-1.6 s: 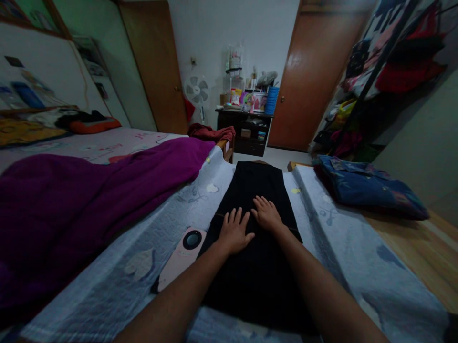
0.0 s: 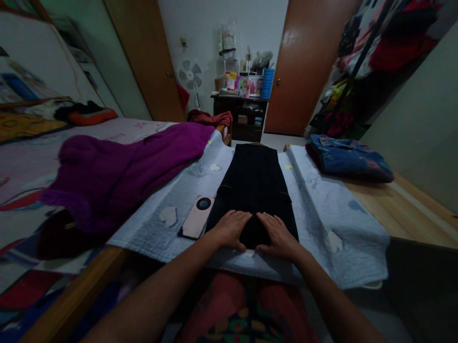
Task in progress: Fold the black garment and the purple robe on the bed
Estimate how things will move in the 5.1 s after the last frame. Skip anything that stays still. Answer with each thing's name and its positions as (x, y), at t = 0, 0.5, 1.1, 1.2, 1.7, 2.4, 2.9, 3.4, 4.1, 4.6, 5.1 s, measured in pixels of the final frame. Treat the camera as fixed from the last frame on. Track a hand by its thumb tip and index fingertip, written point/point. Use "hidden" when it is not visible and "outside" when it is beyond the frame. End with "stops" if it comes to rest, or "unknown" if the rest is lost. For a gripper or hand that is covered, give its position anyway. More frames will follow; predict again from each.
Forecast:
left hand: (246, 249)/(254, 216) (242, 243)/(253, 220) (246, 231)/(251, 225) (247, 228)/(250, 223) (246, 228)/(250, 225) (226, 226)/(242, 216) (225, 226)/(240, 216) (251, 194)/(258, 191) (270, 191)/(276, 183) (273, 190)/(280, 184) (254, 187)/(263, 181)
right hand: (259, 246)/(255, 215) (262, 245)/(252, 217) (262, 230)/(252, 216) (258, 233)/(251, 217) (255, 224)/(250, 218) (258, 221)/(251, 219) (257, 221)/(251, 220) (258, 219)/(251, 218) (256, 221)/(250, 218) (256, 224)/(252, 219) (262, 216)/(254, 211)

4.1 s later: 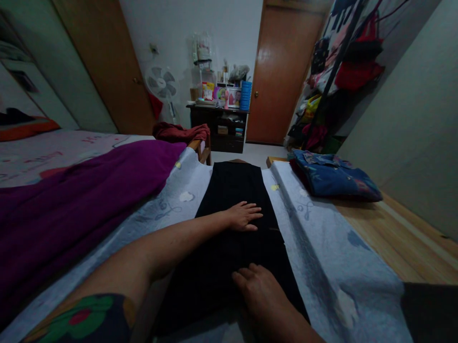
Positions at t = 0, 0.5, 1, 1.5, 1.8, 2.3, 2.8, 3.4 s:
black garment with brown collar: (235, 234) (234, 232) (232, 237) (229, 213) (234, 194) (241, 173) (236, 176) (233, 180)
left hand: (258, 230)/(264, 217) (261, 229)/(269, 218) (236, 225)/(248, 215) (224, 212)/(229, 210) unknown
right hand: (241, 294)/(232, 285) (242, 301)/(236, 287) (249, 293)/(238, 281) (250, 241)/(242, 232) (249, 191)/(246, 184) (244, 149)/(241, 145) (238, 150)/(238, 148) (240, 165)/(242, 158)

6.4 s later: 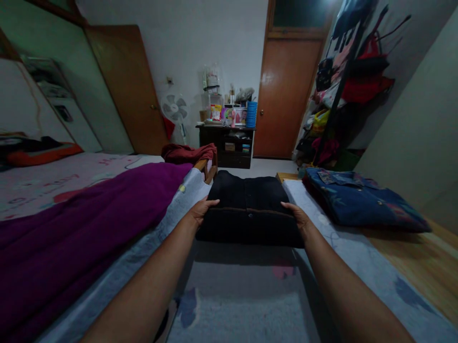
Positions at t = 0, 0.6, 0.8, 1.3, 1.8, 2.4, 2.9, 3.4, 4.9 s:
black garment with brown collar: (250, 208) (262, 288) (261, 319) (258, 319) stops
left hand: (222, 203)/(223, 196) (208, 279)/(209, 242) (205, 315)/(206, 270) (203, 316)/(192, 287) (243, 289)/(241, 262) (248, 278)/(239, 249) (216, 246)/(207, 226) (215, 240)/(214, 236) (256, 287)/(258, 259)

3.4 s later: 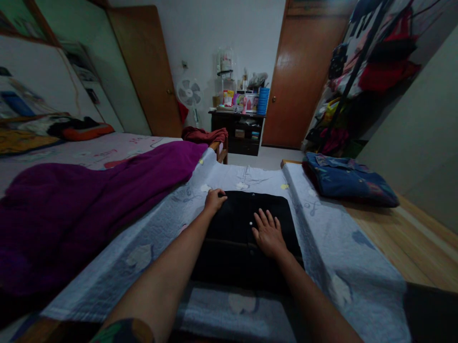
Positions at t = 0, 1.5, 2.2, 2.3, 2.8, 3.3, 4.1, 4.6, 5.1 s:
left hand: (225, 198)/(225, 196) (252, 225)/(256, 210) (255, 228)/(247, 207) (255, 227)/(247, 207) (255, 228)/(247, 208) (256, 228)/(245, 208) (256, 228)/(252, 209) (256, 227)/(246, 208) (256, 228)/(247, 209)
right hand: (253, 229)/(254, 214) (259, 228)/(256, 213) (261, 207)/(259, 198) (256, 210)/(254, 205) (258, 203)/(256, 202) (255, 208)/(255, 208) (280, 216)/(280, 215) (255, 213)/(250, 206) (262, 213)/(254, 208)

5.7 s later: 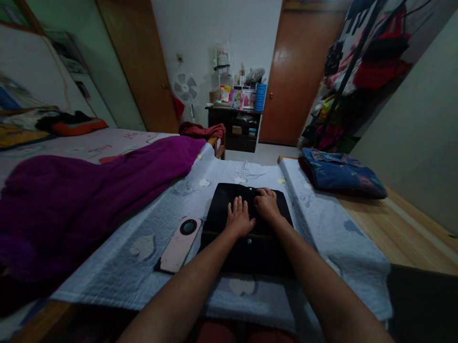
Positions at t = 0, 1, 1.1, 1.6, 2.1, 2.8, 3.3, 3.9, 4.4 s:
right hand: (256, 203)/(254, 203) (311, 242)/(309, 242) (317, 250)/(314, 249) (310, 257)/(316, 262) (309, 258)/(314, 266) (268, 238)/(265, 228) (273, 233)/(272, 219) (263, 237)/(259, 224) (266, 234)/(266, 222)

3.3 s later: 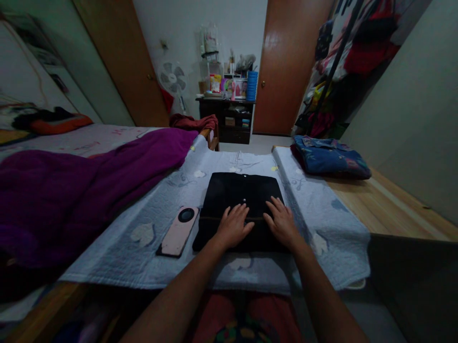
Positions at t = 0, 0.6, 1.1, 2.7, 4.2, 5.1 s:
left hand: (253, 223)/(250, 210) (251, 222)/(248, 209) (240, 218)/(237, 206) (218, 185)/(220, 185) (209, 199)/(217, 197) (221, 225)/(225, 210)
right hand: (265, 214)/(265, 203) (257, 218)/(254, 208) (260, 215)/(259, 206) (276, 193)/(273, 192) (281, 208)/(286, 197) (252, 240)/(251, 220)

